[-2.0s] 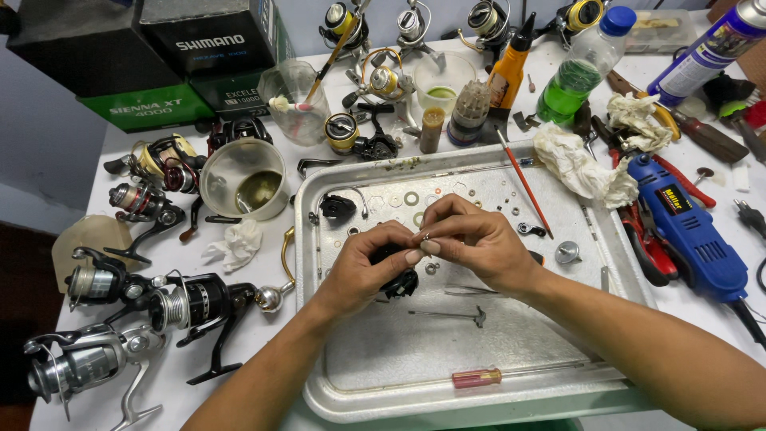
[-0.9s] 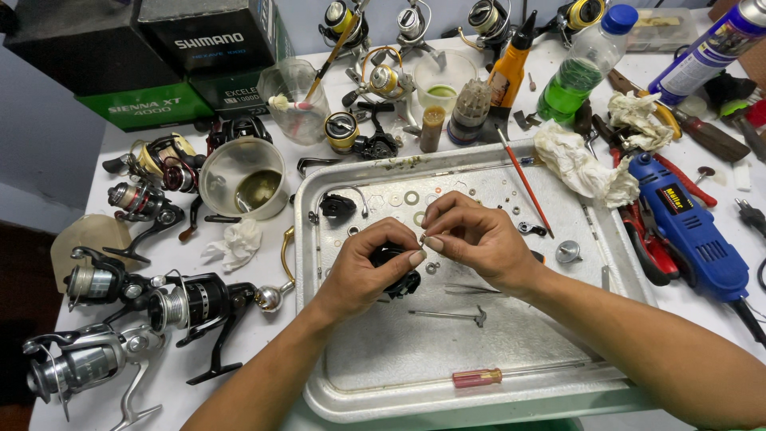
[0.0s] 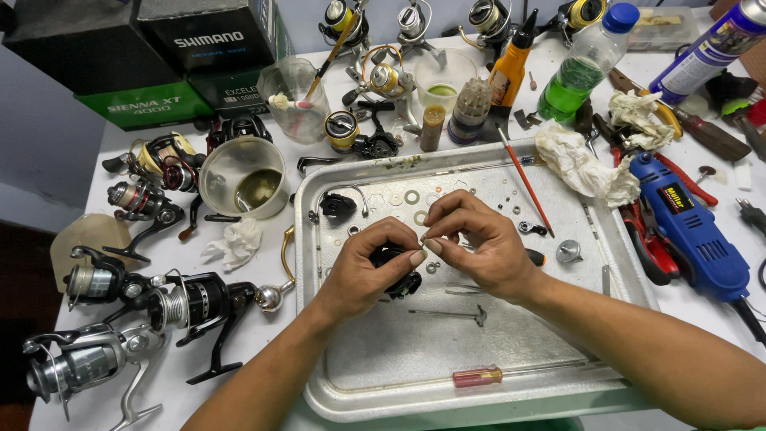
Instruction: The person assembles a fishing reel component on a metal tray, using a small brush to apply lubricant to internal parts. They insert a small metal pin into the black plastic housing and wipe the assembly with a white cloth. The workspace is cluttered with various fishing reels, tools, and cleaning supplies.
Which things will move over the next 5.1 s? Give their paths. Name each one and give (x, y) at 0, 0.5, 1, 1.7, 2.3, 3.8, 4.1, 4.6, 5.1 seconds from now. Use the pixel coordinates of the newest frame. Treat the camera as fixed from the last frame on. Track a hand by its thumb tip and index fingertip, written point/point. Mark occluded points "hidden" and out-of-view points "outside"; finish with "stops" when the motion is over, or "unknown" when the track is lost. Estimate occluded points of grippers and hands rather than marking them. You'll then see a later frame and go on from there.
black plastic reel rotor housing: (396, 269) (396, 270) (397, 270) (397, 272) (394, 282) (389, 289) (389, 275) (390, 247) (387, 248)
small metal pin: (423, 242) (422, 242) (422, 240) (424, 239) (422, 256) (425, 263) (429, 237) (432, 231) (428, 240)
left hand: (423, 255)/(421, 252) (422, 256)/(420, 253) (423, 255)/(421, 253) (420, 255)/(418, 256) (424, 273)/(416, 274) (416, 274)/(416, 276) (394, 238)/(411, 251) (415, 268)/(395, 224) (415, 259)/(392, 226)
right hand: (427, 245)/(425, 239) (422, 249)/(422, 237) (423, 244)/(422, 236) (426, 242)/(425, 230) (429, 253)/(418, 251) (430, 260)/(427, 256) (439, 237)/(439, 230) (443, 232)/(442, 226) (434, 244)/(440, 241)

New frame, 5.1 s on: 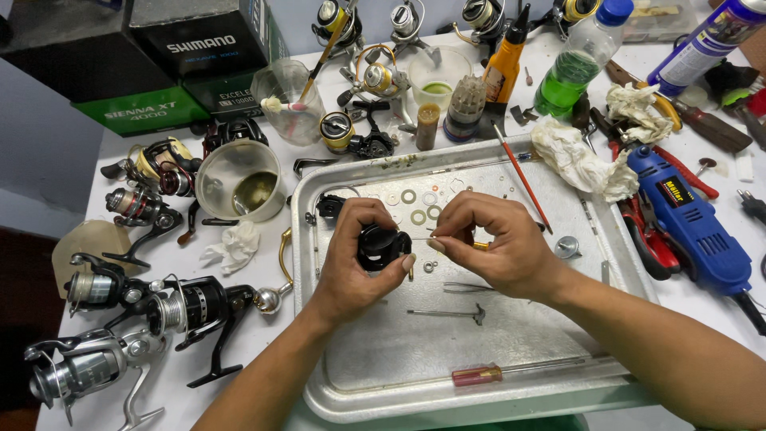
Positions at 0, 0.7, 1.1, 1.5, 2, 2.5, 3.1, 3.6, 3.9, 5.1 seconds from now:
black plastic reel rotor housing: (383, 248) (386, 248) (387, 249) (390, 252) (391, 256) (392, 261) (391, 257) stops
left hand: (412, 258)/(389, 225) (417, 261)/(392, 226) (418, 263)/(395, 229) (421, 266)/(403, 231) (421, 269)/(413, 238) (421, 268)/(415, 242) (420, 268)/(412, 242) stops
right hand: (430, 242)/(436, 239) (429, 241)/(435, 242) (431, 243)/(437, 246) (428, 246)/(436, 246) (431, 246)/(439, 247) (438, 252)/(447, 250) (430, 249)/(444, 251) (429, 249)/(439, 251) (428, 248)/(440, 251) (428, 252)/(443, 257)

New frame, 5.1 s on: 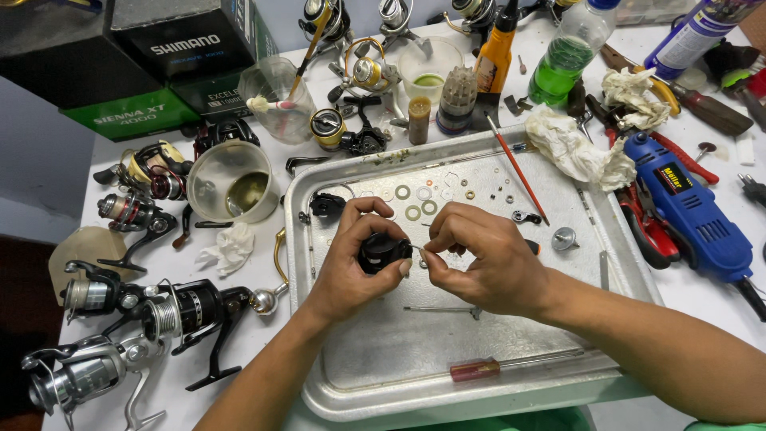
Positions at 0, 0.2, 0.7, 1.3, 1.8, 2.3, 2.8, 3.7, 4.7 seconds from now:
black plastic reel rotor housing: (383, 251) (384, 251) (386, 251) (386, 251) (387, 255) (390, 262) (395, 267) (384, 252) (383, 251)
small metal pin: (415, 248) (415, 247) (413, 246) (413, 245) (416, 251) (422, 258) (424, 263) (408, 241) hidden
left hand: (409, 268)/(401, 238) (410, 268)/(402, 239) (406, 264)/(404, 239) (405, 268)/(403, 242) (408, 276)/(408, 248) (412, 282)/(410, 254) (418, 285)/(415, 258) (403, 270)/(403, 243) (390, 258)/(399, 235)
right hand: (420, 249)/(435, 253) (423, 248)/(434, 253) (421, 247)/(432, 257) (418, 246)/(432, 251) (423, 252)/(434, 252) (429, 255)/(435, 251) (433, 266)/(438, 264) (417, 241)/(417, 234) (417, 248)/(399, 237)

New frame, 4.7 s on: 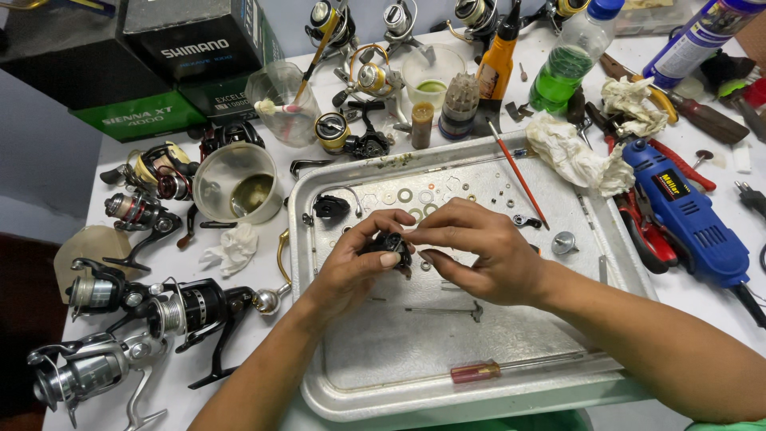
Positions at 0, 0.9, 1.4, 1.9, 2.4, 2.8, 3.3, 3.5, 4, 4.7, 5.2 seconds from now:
black plastic reel rotor housing: (388, 251) (382, 239) (365, 242) (377, 253) (388, 258) (307, 214) (259, 214) (250, 214) (242, 215) (249, 216) (262, 221)
small metal pin: hidden (381, 226) (358, 231) (375, 247) (331, 234) (294, 223) (246, 209) (236, 207) (235, 206) (240, 208) hidden
curved metal bail wire: (342, 187) (342, 187) (342, 187) (342, 187) (342, 187) (342, 187) (342, 187) (342, 187) (331, 189) (351, 169) (372, 149)
left hand: (394, 258)/(403, 236) (371, 229)/(386, 207) (348, 215)/(383, 215) (357, 227)/(395, 233) (373, 254)/(403, 241) (247, 196)/(323, 195) (188, 184)/(278, 192) (179, 186)/(270, 194) (171, 183)/(265, 191) (178, 183)/(272, 192) (194, 189)/(285, 196)
right hand: (422, 249)/(404, 237) (455, 194)/(450, 204) (548, 173)/(575, 129) (585, 137)/(594, 135) (578, 134)/(613, 77) (552, 131)/(567, 106) (410, 172)/(405, 165) (346, 191)/(337, 184) (346, 184)/(354, 185) (324, 195)/(316, 188) (409, 169)/(398, 155)

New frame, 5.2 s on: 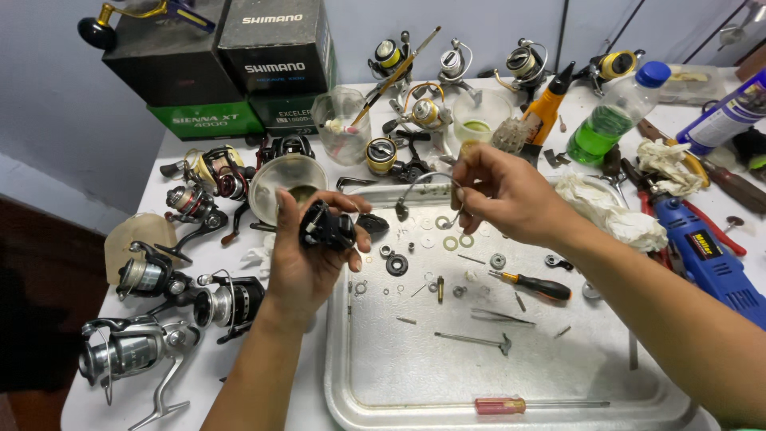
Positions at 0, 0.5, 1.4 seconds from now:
black plastic reel rotor housing: (328, 227) (412, 290) (415, 292)
curved metal bail wire: (431, 175) (477, 232) (474, 234)
left hand: (276, 190)/(349, 207) (383, 243)/(447, 259) (387, 251)/(466, 257)
right hand: (464, 197)/(454, 184) (490, 241)/(490, 232) (488, 250)/(487, 239)

